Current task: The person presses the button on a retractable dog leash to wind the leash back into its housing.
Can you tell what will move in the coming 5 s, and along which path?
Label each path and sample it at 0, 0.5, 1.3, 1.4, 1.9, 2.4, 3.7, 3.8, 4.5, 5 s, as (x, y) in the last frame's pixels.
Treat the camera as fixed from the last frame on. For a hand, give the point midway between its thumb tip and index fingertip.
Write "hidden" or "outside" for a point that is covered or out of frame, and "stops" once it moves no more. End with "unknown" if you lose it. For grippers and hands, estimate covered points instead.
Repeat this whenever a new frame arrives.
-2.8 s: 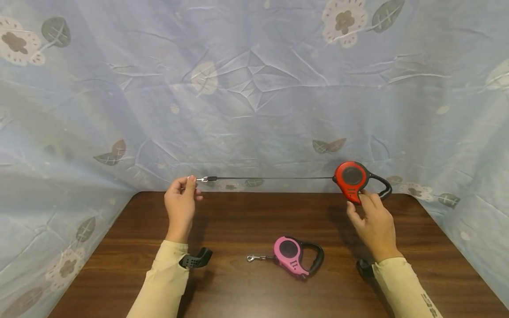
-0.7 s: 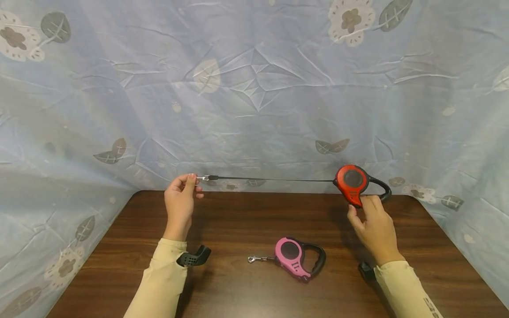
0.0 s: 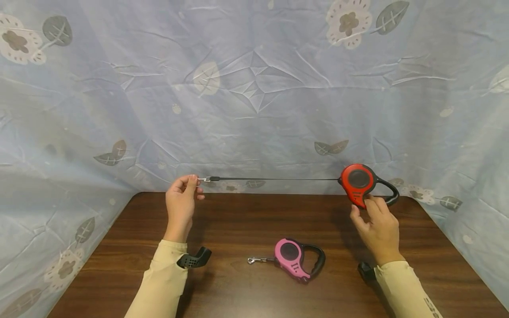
red retractable dog leash: (362, 183) (355, 186) (355, 185) (355, 185) (351, 185) (345, 187) (338, 188) (339, 188) (335, 189) (333, 190)
left hand: (197, 177) (202, 178) (211, 181) (211, 181) (213, 180) (216, 181) (225, 185) (226, 185) (228, 186) (232, 188)
right hand: (357, 204) (354, 204) (353, 203) (353, 203) (350, 202) (344, 204) (338, 205) (337, 206) (335, 207) (333, 207)

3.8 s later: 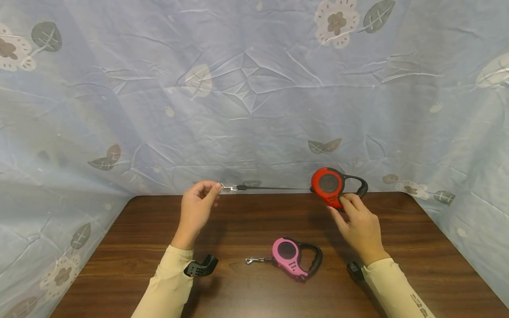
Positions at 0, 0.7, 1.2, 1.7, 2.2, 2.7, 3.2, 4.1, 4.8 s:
red retractable dog leash: (332, 186) (329, 187) (328, 188) (325, 188) (321, 191) (317, 192) (314, 193) (311, 195) (307, 197)
left hand: (221, 186) (224, 187) (228, 189) (232, 192) (238, 196) (242, 199) (243, 200) (247, 201) (251, 203)
right hand: (332, 203) (330, 204) (328, 205) (325, 206) (322, 207) (319, 209) (316, 211) (313, 212) (311, 214)

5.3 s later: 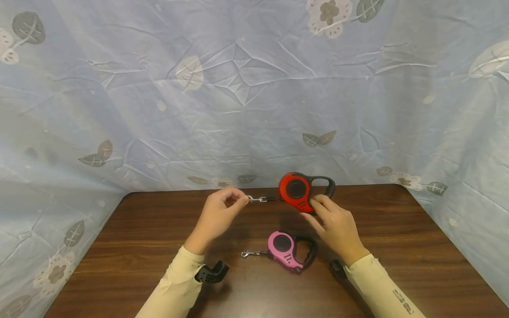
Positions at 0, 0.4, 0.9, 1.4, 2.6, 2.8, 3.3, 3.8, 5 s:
red retractable dog leash: (300, 192) (299, 192) (299, 192) (299, 192) (292, 198) (292, 198) (284, 198) (279, 201) (284, 210)
left hand: (248, 199) (250, 200) (250, 200) (250, 200) (254, 206) (254, 206) (250, 215) (254, 224) (254, 232)
right hand: (304, 209) (303, 210) (303, 209) (303, 209) (297, 216) (298, 216) (291, 217) (287, 217) (293, 224)

